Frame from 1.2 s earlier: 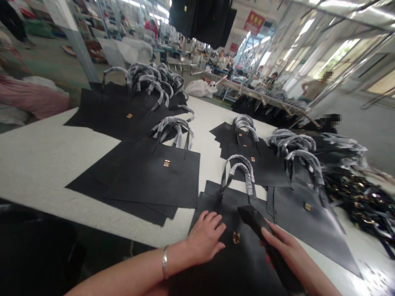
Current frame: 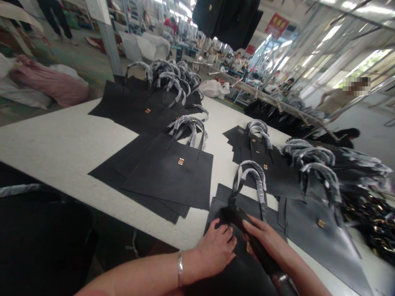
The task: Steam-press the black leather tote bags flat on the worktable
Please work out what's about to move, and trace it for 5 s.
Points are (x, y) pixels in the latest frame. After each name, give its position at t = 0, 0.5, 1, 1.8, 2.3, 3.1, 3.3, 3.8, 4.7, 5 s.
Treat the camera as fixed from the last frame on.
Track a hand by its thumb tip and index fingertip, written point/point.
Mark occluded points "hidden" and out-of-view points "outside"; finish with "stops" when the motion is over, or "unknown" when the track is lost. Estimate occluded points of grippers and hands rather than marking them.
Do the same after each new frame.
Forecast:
black nozzle with hose: (253, 238) (254, 236) (269, 241) (293, 250) (271, 243) (241, 226) (251, 219) (242, 235) (242, 235) (246, 235)
left hand: (238, 255)/(237, 240) (242, 256)/(239, 239) (241, 257)/(240, 240) (241, 256)/(241, 240) (247, 262)/(246, 244) (243, 262)/(241, 252) (237, 257)/(237, 248) (220, 209)/(222, 207) (223, 231)/(221, 228) (222, 263)/(226, 251)

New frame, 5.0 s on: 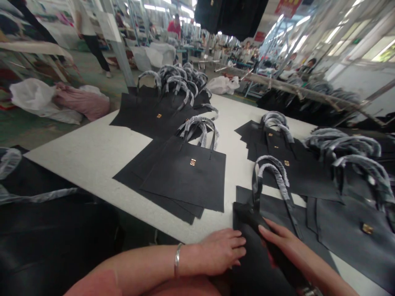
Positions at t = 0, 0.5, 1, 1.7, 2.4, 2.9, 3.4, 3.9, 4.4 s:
black nozzle with hose: (268, 238) (256, 234) (262, 218) (314, 240) (339, 289) outside outside (285, 243) (276, 229)
black leather tote panel with gold clasp: (275, 267) (275, 267) (275, 267) (275, 267) (289, 269) (317, 286) (237, 232) (225, 230) (225, 230)
black leather tote panel with gold clasp: (187, 173) (187, 173) (187, 173) (181, 158) stops
left hand: (243, 268)/(246, 255) (241, 266)/(242, 257) (246, 255)/(238, 250) (207, 184)/(210, 180) (270, 219)/(267, 220) (340, 188)/(330, 195) (261, 198)/(253, 192) (245, 242)/(245, 220) (246, 240)/(245, 219)
right hand: (257, 225)/(252, 218) (246, 225)/(243, 216) (249, 202)/(248, 200) (316, 238)/(308, 231) (339, 277)/(326, 267) outside/(355, 295) outside/(346, 284) (269, 220)/(263, 217) (265, 210)/(263, 211)

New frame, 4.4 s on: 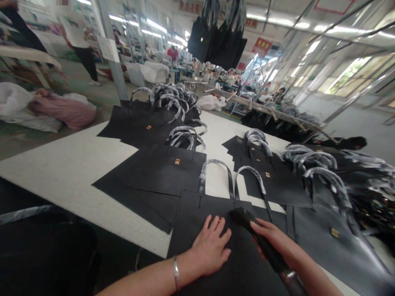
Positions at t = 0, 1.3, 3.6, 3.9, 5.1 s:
black nozzle with hose: (259, 238) (213, 217) (291, 287) (270, 248) (249, 221)
black leather tote panel with gold clasp: (216, 245) (216, 245) (166, 182) stops
left hand: (233, 253)/(232, 230) (235, 253)/(236, 237) (191, 166)/(192, 162) (249, 273)/(254, 249) (245, 268)/(250, 248)
right hand: (249, 220)/(247, 222) (206, 207)/(205, 199) (295, 290)/(289, 273) (262, 229)/(258, 224) (236, 206)/(236, 210)

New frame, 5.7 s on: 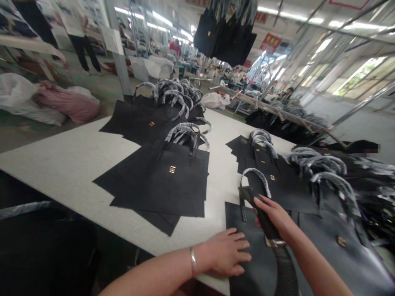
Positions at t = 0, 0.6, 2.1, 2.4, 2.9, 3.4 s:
black nozzle with hose: (263, 216) (295, 255) (306, 245) (314, 246) (307, 238) (310, 238)
left hand: (244, 273)/(248, 258) (249, 263)/(253, 238) (241, 255)/(248, 233) (242, 254)/(247, 234) (259, 245)/(263, 232) (257, 244)/(263, 234)
right hand: (253, 199)/(252, 200) (281, 231)/(278, 233) (288, 220)/(288, 225) (300, 223)/(298, 226) (291, 218)/(287, 220) (293, 219)/(290, 222)

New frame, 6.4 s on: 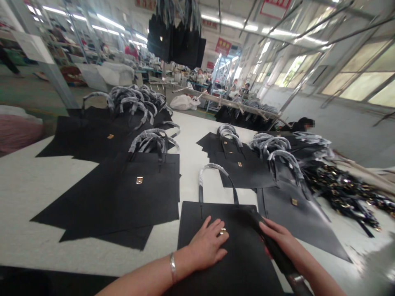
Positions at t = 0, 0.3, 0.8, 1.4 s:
black nozzle with hose: (272, 243) (258, 228) (230, 239) (221, 232)
left hand: (228, 255)/(229, 237) (228, 256)/(229, 237) (225, 259)/(221, 259) (222, 255)/(219, 258)
right hand: (257, 222)/(254, 217) (251, 211)/(250, 207) (223, 232)/(221, 221) (209, 222)/(207, 215)

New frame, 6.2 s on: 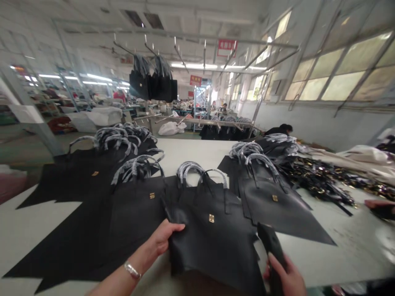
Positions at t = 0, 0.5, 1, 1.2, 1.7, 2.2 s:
black nozzle with hose: (273, 253) (284, 295) (265, 259) (241, 255) (219, 253) (209, 247)
stack of black leather tote panels: (211, 234) (215, 283) stops
left hand: (185, 228)/(184, 220) (172, 258)/(162, 267) (221, 286)/(225, 257) (226, 286)/(222, 255) (226, 284)/(219, 258) (228, 283)/(220, 259)
right hand: (268, 252)/(268, 255) (269, 272)/(269, 266) (247, 237)/(251, 241) (227, 241)/(228, 240) (202, 243)/(204, 243) (193, 237)/(196, 232)

